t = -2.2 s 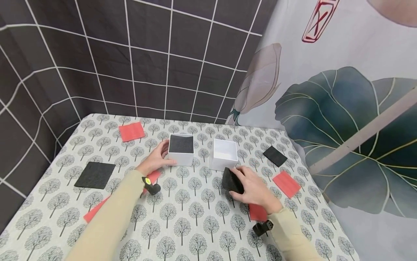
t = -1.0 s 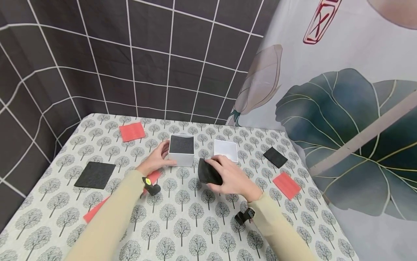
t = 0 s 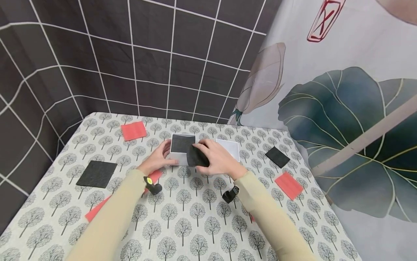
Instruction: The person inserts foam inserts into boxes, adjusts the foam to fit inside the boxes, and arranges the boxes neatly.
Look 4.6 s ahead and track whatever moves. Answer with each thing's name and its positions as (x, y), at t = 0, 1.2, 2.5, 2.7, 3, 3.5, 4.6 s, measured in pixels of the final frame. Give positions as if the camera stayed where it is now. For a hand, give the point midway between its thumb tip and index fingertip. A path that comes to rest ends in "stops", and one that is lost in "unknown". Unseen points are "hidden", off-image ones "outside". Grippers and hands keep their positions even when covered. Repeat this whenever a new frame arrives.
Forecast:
black foam square: (197, 157) (182, 143) stops
right hand: (197, 156) (184, 143) (179, 140) (178, 141) (177, 142) (176, 142) (189, 140)

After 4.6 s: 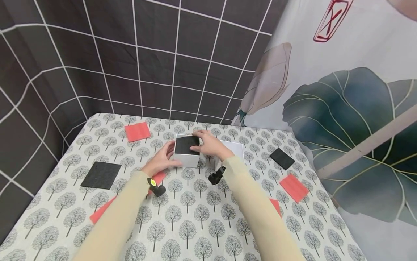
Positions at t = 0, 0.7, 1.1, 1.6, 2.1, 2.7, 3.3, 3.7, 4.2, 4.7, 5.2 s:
right hand: (193, 141) (196, 145) (196, 146) (197, 143) (201, 147) (205, 156) (212, 168) (221, 175) (235, 179) (247, 178) (259, 172)

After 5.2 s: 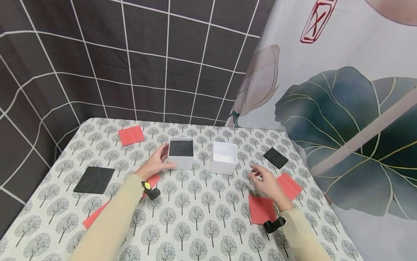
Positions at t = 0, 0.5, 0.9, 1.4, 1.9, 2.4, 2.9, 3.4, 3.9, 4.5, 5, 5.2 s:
black foam square: (276, 158) (276, 158) (275, 155) (271, 156) (272, 156) (271, 155) (272, 155) (271, 156) (269, 157) (270, 157) (269, 160) (267, 162)
right hand: (252, 171) (261, 163) (268, 159) (275, 158) (277, 157) (278, 154) (279, 156) (278, 156) (276, 156) (277, 157) (276, 161) (274, 163)

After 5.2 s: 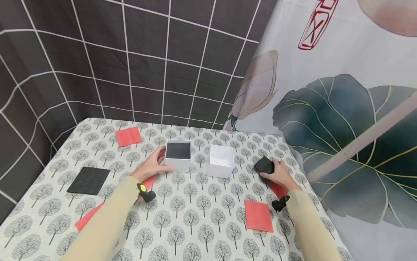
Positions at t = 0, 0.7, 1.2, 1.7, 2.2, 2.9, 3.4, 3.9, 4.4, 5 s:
black foam square: (264, 166) (257, 172) (250, 176) (244, 181) (240, 185) (230, 190) (220, 190) (209, 187) (200, 181) (194, 172)
right hand: (270, 167) (263, 172) (255, 177) (248, 182) (244, 186) (234, 191) (224, 191) (213, 188) (203, 182) (197, 173)

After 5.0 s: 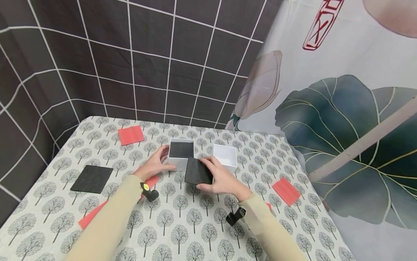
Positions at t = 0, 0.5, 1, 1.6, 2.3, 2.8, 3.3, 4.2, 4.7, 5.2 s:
black foam square: (198, 172) (194, 162) (190, 153) (186, 148) (181, 147) stops
right hand: (200, 173) (197, 162) (193, 155) (188, 149) (183, 149) (182, 149) (181, 150) (192, 147) stops

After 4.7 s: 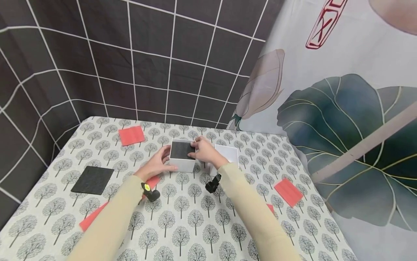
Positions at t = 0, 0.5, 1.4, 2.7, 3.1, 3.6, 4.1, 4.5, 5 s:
red foam square: (270, 208) (270, 208) (270, 208) (270, 208) (276, 221) (273, 219) (271, 215) (268, 206) (267, 194)
left hand: (177, 157) (177, 155) (181, 145) (222, 156) (220, 160) stops
right hand: (192, 149) (190, 147) (213, 153) (252, 193) (256, 212) (258, 217) (258, 215) (257, 208) (255, 195)

